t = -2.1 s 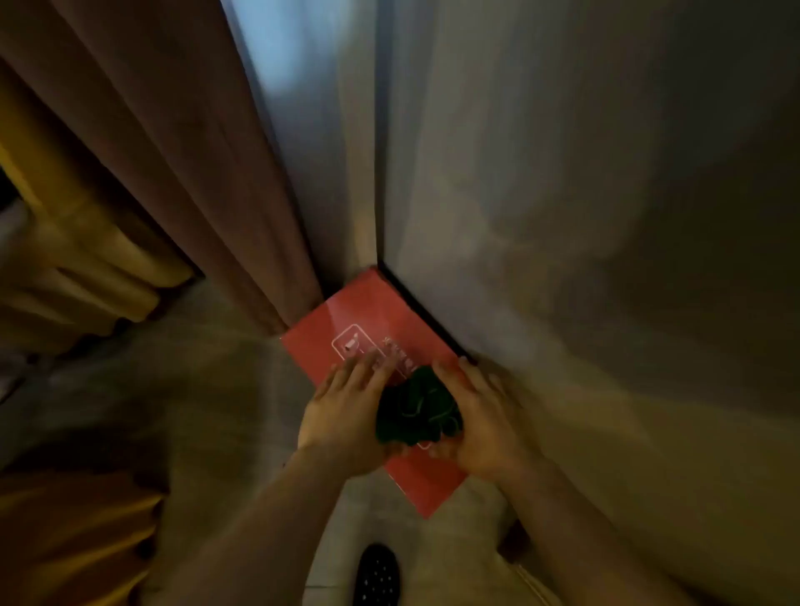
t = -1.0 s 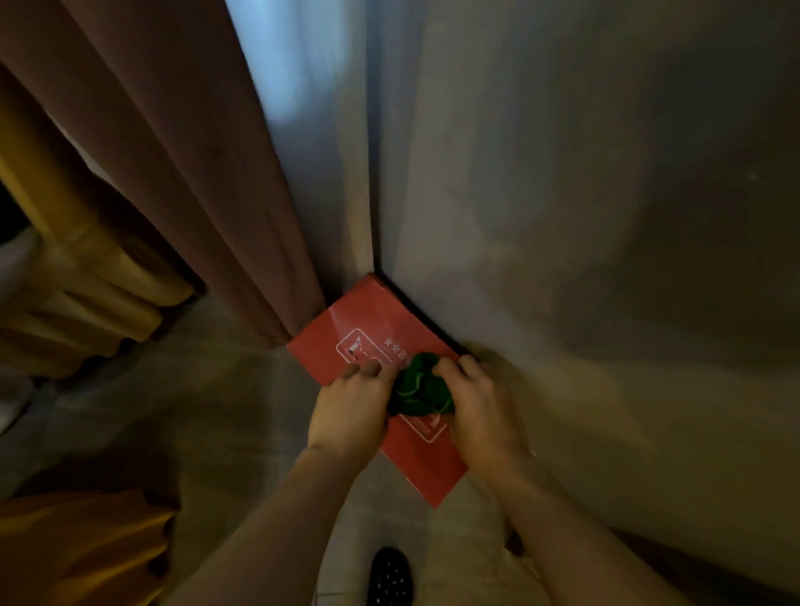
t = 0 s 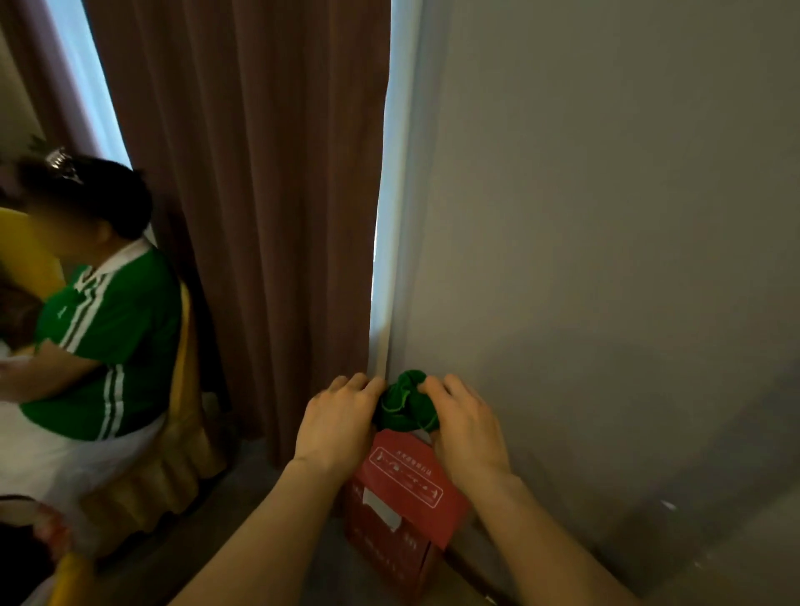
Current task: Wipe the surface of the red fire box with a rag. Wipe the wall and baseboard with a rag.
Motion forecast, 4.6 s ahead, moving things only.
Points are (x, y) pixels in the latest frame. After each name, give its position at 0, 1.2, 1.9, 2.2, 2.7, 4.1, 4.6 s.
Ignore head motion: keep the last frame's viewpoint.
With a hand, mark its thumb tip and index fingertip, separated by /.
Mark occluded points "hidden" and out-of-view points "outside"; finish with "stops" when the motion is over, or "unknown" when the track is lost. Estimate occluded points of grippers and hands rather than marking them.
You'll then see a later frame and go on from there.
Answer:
green rag: (406, 404) outside (761, 398) (688, 413) (623, 509) outside outside
left hand: (381, 415)/(386, 384) (799, 415)/outside (702, 391)/(726, 367) (641, 405)/(660, 385) (589, 505)/(601, 484) outside outside/(475, 605)
right hand: (432, 428)/(420, 389) outside outside (723, 446)/(718, 406) (649, 548)/(643, 505) outside outside

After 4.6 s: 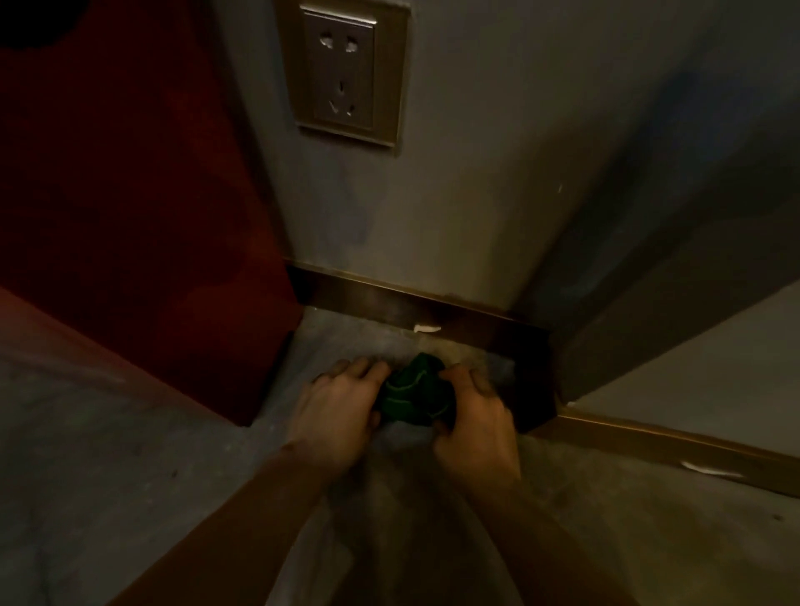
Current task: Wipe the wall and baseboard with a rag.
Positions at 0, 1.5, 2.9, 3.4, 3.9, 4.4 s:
green rag: (415, 392) (405, 384) (407, 349) (418, 355) (427, 359) (435, 361)
left hand: (382, 404)/(391, 350) (413, 433)/(370, 341) (413, 434)/(375, 347) stops
right hand: (428, 421)/(436, 371) (397, 405)/(394, 350) (400, 359)/(411, 345) (421, 363)/(425, 353) (435, 367)/(430, 353) (441, 368)/(430, 354)

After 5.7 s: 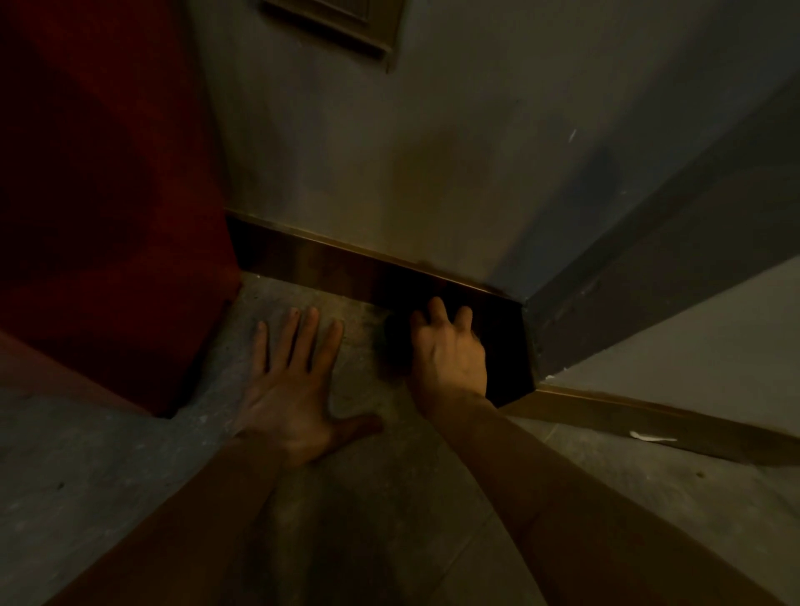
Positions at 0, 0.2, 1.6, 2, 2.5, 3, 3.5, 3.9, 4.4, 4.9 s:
green rag: (415, 337) (422, 336) (385, 438) (396, 418) (390, 347) (392, 334) (431, 351) (424, 379) (435, 420) (520, 482)
left hand: (380, 415)/(338, 321) (380, 414)/(337, 316) (370, 439)/(390, 386) (382, 437)/(399, 362) (400, 415)/(350, 312) (397, 417)/(342, 326) (395, 419)/(340, 319) (405, 420)/(366, 311) (396, 424)/(418, 383) (486, 474)/(508, 440)
right hand: (423, 351)/(418, 320) (424, 353)/(425, 317) (383, 462)/(396, 397) (406, 436)/(412, 378) (396, 355)/(378, 317) (414, 341)/(401, 330) (435, 365)/(431, 317) (421, 393)/(433, 335) (435, 439)/(448, 389) (527, 509)/(535, 459)

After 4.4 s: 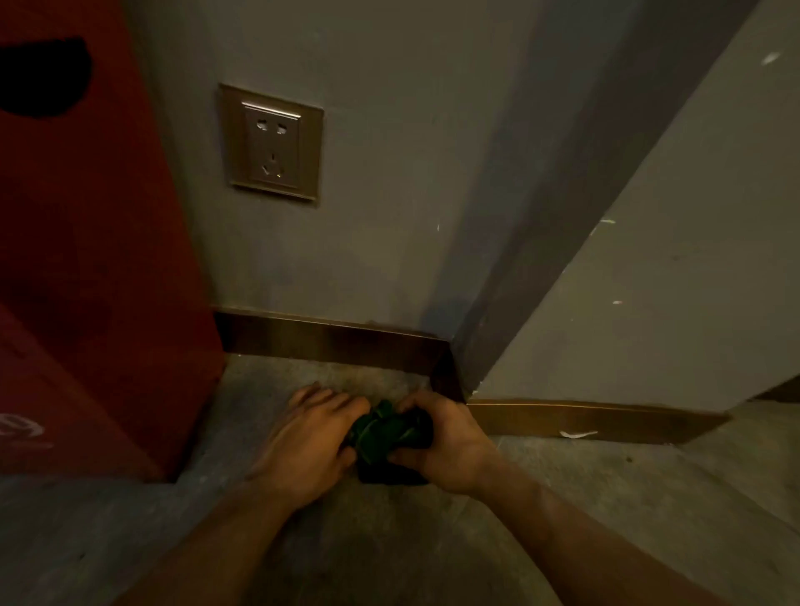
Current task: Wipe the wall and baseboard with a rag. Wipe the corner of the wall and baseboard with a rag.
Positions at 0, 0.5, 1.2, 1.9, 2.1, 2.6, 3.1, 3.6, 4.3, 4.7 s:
green rag: (389, 440) (464, 480) (557, 440) (696, 508) (665, 521) (627, 487) (561, 464) (568, 454) (601, 456) (606, 458)
left hand: (361, 450)/(373, 414) (438, 479)/(451, 448) (526, 436)/(538, 406) (669, 511)/(667, 474) (653, 532)/(650, 498) (627, 537)/(557, 450) (611, 532)/(530, 461) (610, 530)/(534, 455) (618, 532)/(545, 448) (617, 532)/(545, 450)
right hand: (389, 453)/(395, 412) (474, 501)/(470, 457) (575, 453)/(565, 402) (706, 542)/(688, 478) (666, 547)/(658, 495) (641, 505)/(626, 455) (576, 485)/(556, 456) (576, 450)/(563, 441) (621, 456)/(595, 439) (626, 460)/(596, 438)

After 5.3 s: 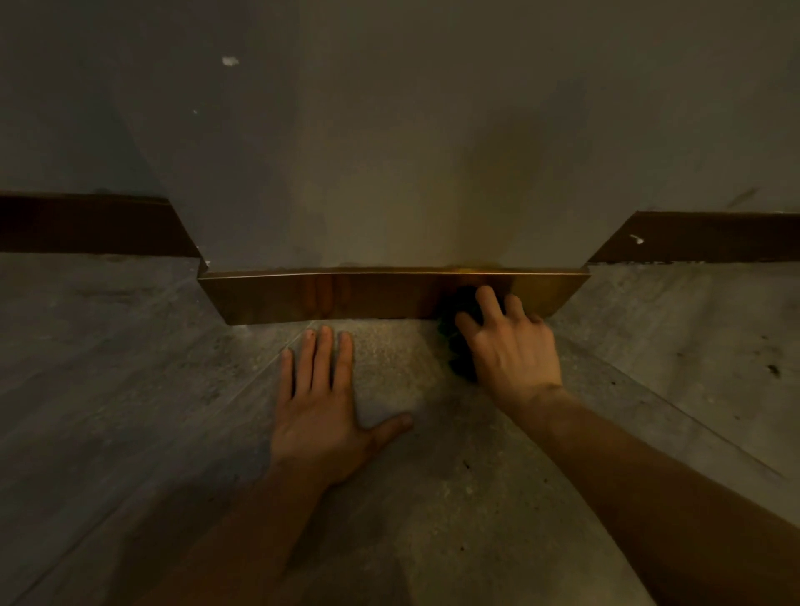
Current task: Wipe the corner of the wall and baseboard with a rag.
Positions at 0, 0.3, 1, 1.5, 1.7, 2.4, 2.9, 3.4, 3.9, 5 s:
green rag: (468, 332) (491, 370) (485, 368) (646, 283) (679, 284) outside (743, 285) (701, 285) (664, 278) (662, 255)
left hand: (409, 414)/(347, 329) (405, 416)/(348, 327) (441, 367)/(469, 332) (611, 279)/(650, 244) (643, 276)/(671, 242) (750, 313)/(780, 236) (712, 316)/(705, 289) (690, 336)/(647, 255) (668, 340)/(613, 279) (659, 344)/(614, 280)
right hand: (483, 354)/(472, 319) (495, 359)/(502, 325) (495, 378)/(509, 340) (650, 306)/(678, 265) (680, 301)/(707, 257) outside (720, 299)/(736, 261) (706, 301)/(704, 255) (672, 301)/(670, 257) (687, 268)/(677, 248)

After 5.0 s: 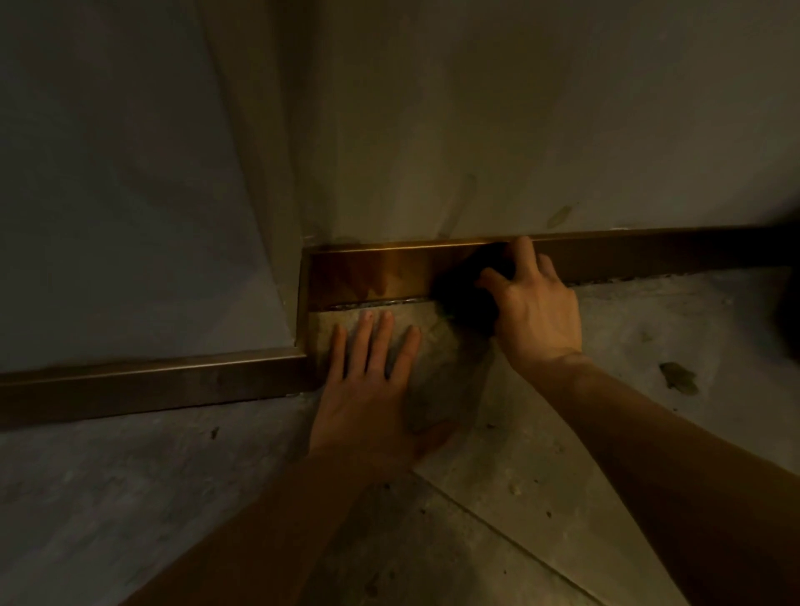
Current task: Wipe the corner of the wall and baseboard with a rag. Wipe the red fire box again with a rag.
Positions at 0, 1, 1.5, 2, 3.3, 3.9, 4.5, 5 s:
green rag: (475, 290) (484, 377) (423, 417) outside hidden hidden hidden hidden
left hand: (455, 419)/(414, 327) (497, 437)/(456, 287) (368, 423)/(392, 372) outside unknown
right hand: (503, 307)/(492, 281) (501, 377)/(502, 350) (416, 443)/(443, 395) outside unknown

